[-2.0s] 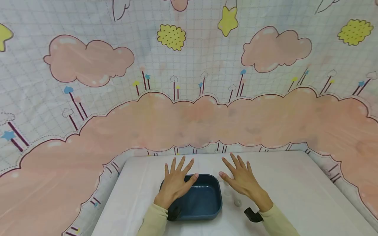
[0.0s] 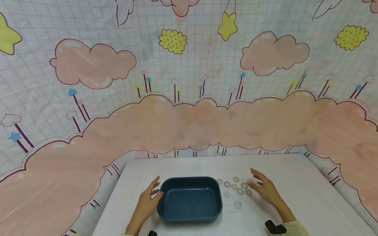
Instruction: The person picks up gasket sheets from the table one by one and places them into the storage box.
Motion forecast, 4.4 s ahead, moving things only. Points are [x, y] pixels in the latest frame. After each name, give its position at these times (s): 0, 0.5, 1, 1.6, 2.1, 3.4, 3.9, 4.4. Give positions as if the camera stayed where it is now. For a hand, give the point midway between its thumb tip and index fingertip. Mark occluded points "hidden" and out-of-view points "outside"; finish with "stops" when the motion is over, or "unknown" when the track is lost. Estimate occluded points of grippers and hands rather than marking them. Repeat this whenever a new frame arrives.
silver metal washer: [249, 193] [249, 193] [249, 193] [248, 192] [249, 192] [233, 179] [221, 178] [210, 177]
left hand: [157, 183] [157, 190] [155, 192] stops
right hand: [245, 175] [244, 184] [245, 189] [245, 192] [246, 191] [230, 176] [218, 174] [208, 175]

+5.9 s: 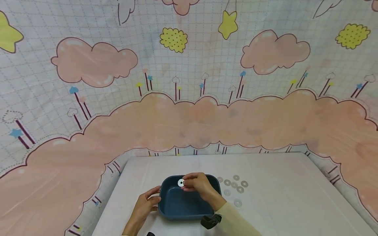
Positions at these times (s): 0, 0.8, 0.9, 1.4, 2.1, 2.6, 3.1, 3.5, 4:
silver metal washer: [181, 183] [175, 188] [174, 189] [173, 194] stops
right hand: [179, 180] [173, 186] [172, 187] [171, 191] [175, 190] [182, 182] [191, 177] [203, 175] [218, 174]

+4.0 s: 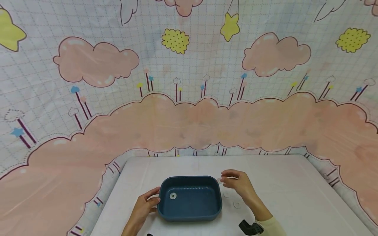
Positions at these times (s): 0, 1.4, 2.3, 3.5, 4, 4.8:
right hand: [218, 176] [241, 179] [241, 185] [243, 185] [244, 185] [240, 178]

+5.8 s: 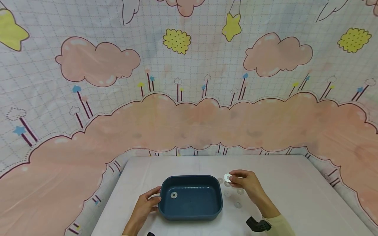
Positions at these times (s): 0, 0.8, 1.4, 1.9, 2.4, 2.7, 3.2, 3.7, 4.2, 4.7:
silver metal washer: [227, 178] [212, 179] [202, 181] [193, 185] [186, 187] [185, 189] [184, 192] [183, 196] stops
right hand: [226, 176] [211, 177] [199, 179] [191, 182] [184, 185] [182, 186] [182, 189] [181, 194] [181, 194] [183, 191]

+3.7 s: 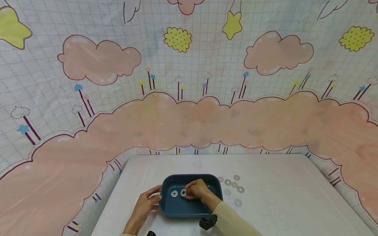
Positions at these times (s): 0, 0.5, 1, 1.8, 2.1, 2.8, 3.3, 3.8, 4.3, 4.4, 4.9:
right hand: [181, 191] [182, 190] [184, 188] [192, 176] [197, 175] [216, 174] [227, 175] [235, 173] stops

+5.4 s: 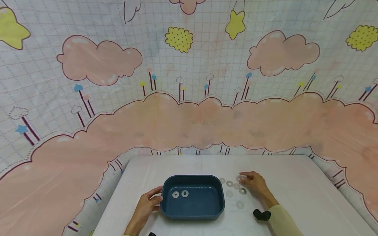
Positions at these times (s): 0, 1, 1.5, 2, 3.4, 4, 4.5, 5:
silver metal washer: [239, 178] [241, 179] [242, 179] [244, 181] [234, 177] [221, 176] [210, 176] [201, 178]
right hand: [236, 177] [237, 178] [239, 178] [241, 178] [231, 174] [219, 174] [208, 174] [198, 176]

